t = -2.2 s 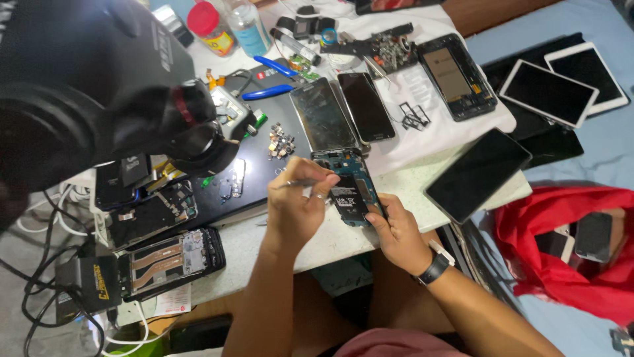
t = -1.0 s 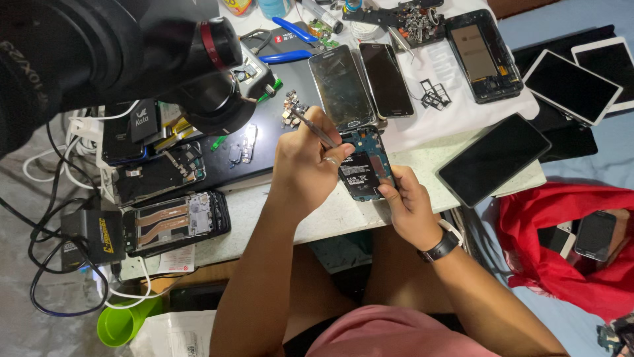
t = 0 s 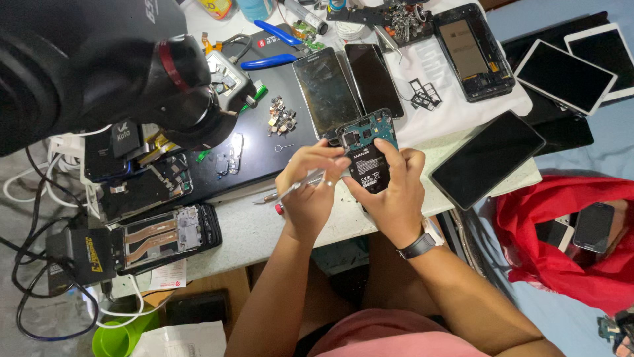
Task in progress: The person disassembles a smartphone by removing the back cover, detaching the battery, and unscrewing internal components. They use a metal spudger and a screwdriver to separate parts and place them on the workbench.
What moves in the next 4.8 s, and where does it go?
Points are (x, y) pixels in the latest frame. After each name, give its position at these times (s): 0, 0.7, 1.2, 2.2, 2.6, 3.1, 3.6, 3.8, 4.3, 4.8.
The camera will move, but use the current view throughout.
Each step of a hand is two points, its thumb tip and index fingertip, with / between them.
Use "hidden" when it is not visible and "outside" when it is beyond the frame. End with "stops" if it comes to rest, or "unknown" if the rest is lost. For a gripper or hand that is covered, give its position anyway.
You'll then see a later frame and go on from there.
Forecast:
opened smartphone with teal circuit board: (371, 152) (370, 151) (369, 149) (370, 150) (387, 149) (386, 149) (386, 152) (389, 149) (396, 150) (397, 148)
black Samsung battery: (369, 167) (368, 166) (367, 166) (368, 165) (380, 154) (379, 155) (380, 158) (383, 155) (389, 153) (392, 150)
thin metal spudger: (302, 184) (314, 193) (310, 182) (309, 153) (311, 205) (347, 235) (355, 251) (371, 256) (375, 261) (374, 263)
left hand: (349, 158)/(336, 159) (353, 169)/(338, 166) (350, 158)/(341, 157) (346, 147)/(336, 153) (348, 188)/(341, 181) (370, 209)/(371, 204) (371, 216)/(377, 208) (381, 217)/(383, 208) (386, 212)/(377, 221) (386, 209)/(377, 218)
right hand: (348, 181)/(384, 139) (347, 179)/(384, 140) (350, 182)/(380, 139) (348, 182)/(383, 138) (393, 163)/(401, 123) (394, 162)/(399, 125) (397, 163)/(401, 128) (399, 161)/(403, 125) (404, 162)/(412, 124) (405, 158)/(416, 122)

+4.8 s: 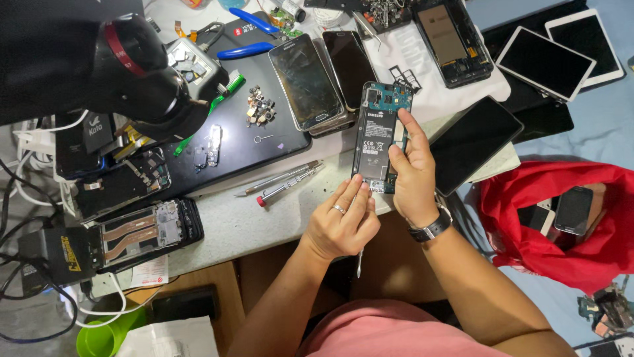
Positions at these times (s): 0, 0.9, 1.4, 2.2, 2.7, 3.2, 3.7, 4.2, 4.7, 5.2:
opened smartphone with teal circuit board: (381, 137) (380, 136) (379, 139) (386, 136) (385, 135) (392, 142) (390, 141) (386, 140) (389, 144) (309, 144)
black Samsung battery: (376, 139) (373, 140) (371, 144) (379, 138) (378, 137) (387, 146) (386, 145) (380, 143) (376, 150) (318, 152)
thin metal spudger: (361, 253) (347, 240) (348, 221) (371, 250) (368, 249) (309, 203) (312, 201) (311, 196) (337, 222) (290, 216)
left hand: (371, 198)/(363, 208) (363, 201)/(370, 194) (364, 197)/(367, 193) (378, 197)/(370, 207) (376, 197)/(370, 203) (342, 174)/(329, 175) (348, 183)/(343, 182) (343, 179)/(340, 178) (350, 187)/(352, 170) (315, 184)/(321, 167)
right hand: (390, 147)/(399, 110) (394, 144)/(400, 110) (392, 151)/(397, 118) (396, 147)/(409, 113) (393, 147)/(405, 114) (405, 150)/(414, 117) (400, 150)/(411, 118) (396, 149)/(409, 118) (393, 164)/(430, 133) (346, 203)/(338, 189)

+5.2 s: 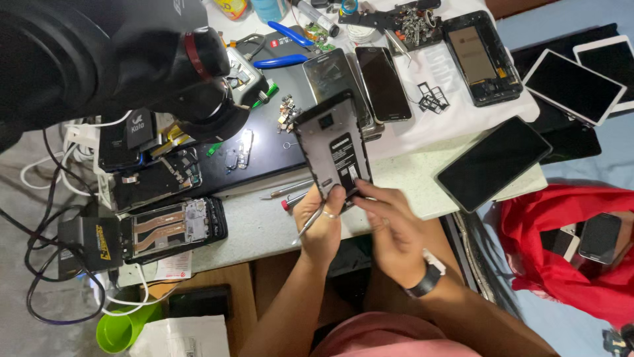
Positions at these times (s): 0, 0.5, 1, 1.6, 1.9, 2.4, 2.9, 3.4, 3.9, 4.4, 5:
opened smartphone with teal circuit board: (334, 151) (347, 160) (354, 162) (357, 166) (352, 175) (358, 177) (361, 171) (360, 171) (361, 171) (360, 168) (356, 168)
black Samsung battery: (343, 159) (354, 167) (360, 168) (364, 173) (360, 179) (365, 179) (368, 176) (368, 176) (369, 175) (369, 173) (362, 176)
thin metal spudger: (312, 220) (313, 223) (324, 230) (325, 229) (333, 225) (345, 218) (346, 216) (350, 211) (349, 209) (342, 207) (314, 210)
left hand: (338, 190)/(344, 174) (351, 192)/(352, 179) (357, 192)/(352, 184) (365, 201)/(358, 186) (368, 198)/(356, 180) (369, 194)/(341, 174) (367, 194)/(343, 174) (366, 189)/(344, 178) (367, 186)/(346, 177) (364, 189)/(348, 169) (336, 183)/(339, 165)
right hand: (368, 209)/(362, 195) (362, 191)/(373, 170) (364, 189)/(373, 173) (363, 200)/(364, 184) (374, 194)/(369, 175) (376, 190)/(377, 178) (374, 189)/(376, 174) (374, 184)/(378, 171) (374, 184)/(379, 169) (387, 186)/(383, 169) (378, 190)/(375, 171)

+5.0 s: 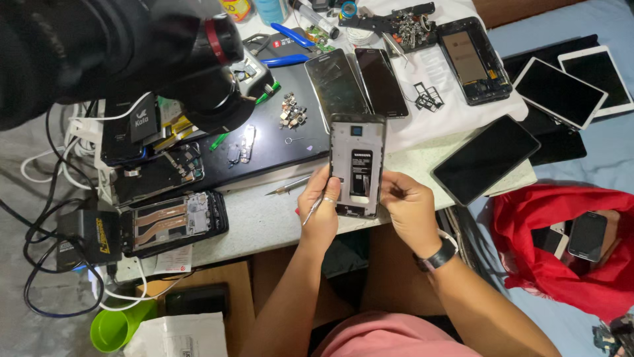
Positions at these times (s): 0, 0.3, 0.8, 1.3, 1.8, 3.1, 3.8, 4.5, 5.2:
opened smartphone with teal circuit board: (356, 166) (353, 171) (332, 179) (360, 172) (362, 174) (368, 163) (372, 177) (370, 163) (372, 174)
black Samsung battery: (362, 174) (395, 171) (410, 171) (422, 174) (432, 158) hidden hidden hidden hidden
thin metal spudger: (314, 206) (304, 204) (295, 205) (313, 208) (315, 207) hidden (327, 189) (319, 193) (321, 203)
left hand: (337, 180)/(340, 163) (326, 176)/(332, 163) (312, 173)/(331, 168) (334, 175)/(337, 167) (338, 175)/(342, 167) (341, 172)/(345, 167) (344, 174)/(347, 170) (337, 173)/(342, 169) (342, 180)/(349, 168)
right hand: (376, 188)/(374, 169) (398, 180)/(398, 166) (424, 176)/(400, 169) (457, 180)/(402, 172) (434, 165)/(428, 163) (159, 155)/(144, 118) (175, 123)/(177, 99) (301, 226)/(281, 220) (396, 167)/(393, 164)

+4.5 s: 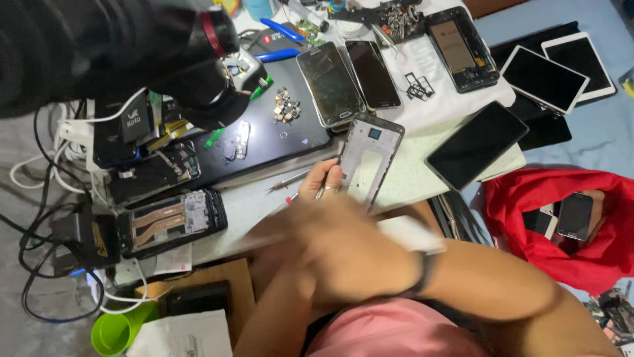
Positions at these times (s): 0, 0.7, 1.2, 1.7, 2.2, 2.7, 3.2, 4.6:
opened smartphone with teal circuit board: (369, 162) (374, 173) (376, 165) (379, 159) (373, 171) (380, 175) (367, 181) (374, 185)
thin metal spudger: (320, 192) (322, 203) (318, 207) (336, 193) (317, 201) (294, 193) (300, 211) hidden
silver screwdriver with red cap: (293, 197) (293, 197) (293, 197) (293, 197) (293, 197) (293, 197) (293, 197) (341, 156)
left hand: (337, 173)/(342, 169) (342, 179)/(349, 167) (344, 183)/(341, 167) (364, 193)/(360, 177) (343, 191)/(340, 184) (308, 193)/(311, 182) (301, 199)/(308, 180) (272, 202)/(272, 200)
right hand: (307, 223)/(287, 217) (395, 164)/(392, 162) (395, 164)/(393, 160) (471, 153)/(398, 139) (407, 164)/(396, 141) (419, 180)/(418, 155) (404, 189)/(412, 159) (370, 164)/(367, 155)

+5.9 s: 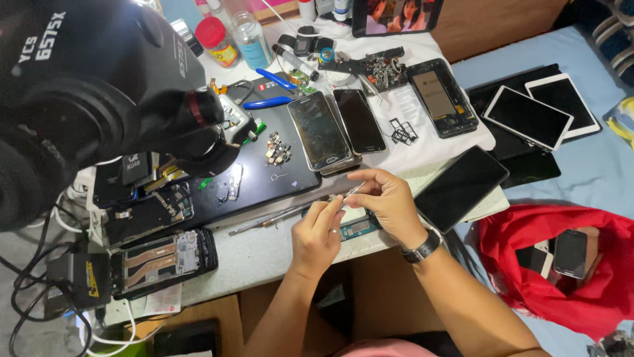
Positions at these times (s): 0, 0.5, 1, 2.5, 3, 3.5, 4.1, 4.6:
silver screwdriver with red cap: (343, 198) (339, 191) (337, 193) (323, 190) (337, 189) (333, 193) (326, 189) (320, 188)
left hand: (340, 212)/(340, 198) (334, 209)/(339, 187) (329, 212)/(333, 186) (329, 200)/(322, 184) (334, 201)/(332, 187) (330, 204)/(329, 188) (325, 200)/(322, 185) (321, 198)/(317, 183)
right hand: (352, 199)/(351, 179) (352, 187)/(348, 184) (350, 187)/(347, 185) (376, 108)/(376, 104) (348, 177)/(348, 178) (347, 180)/(339, 176) (340, 179)/(338, 175) (337, 181)/(335, 175)

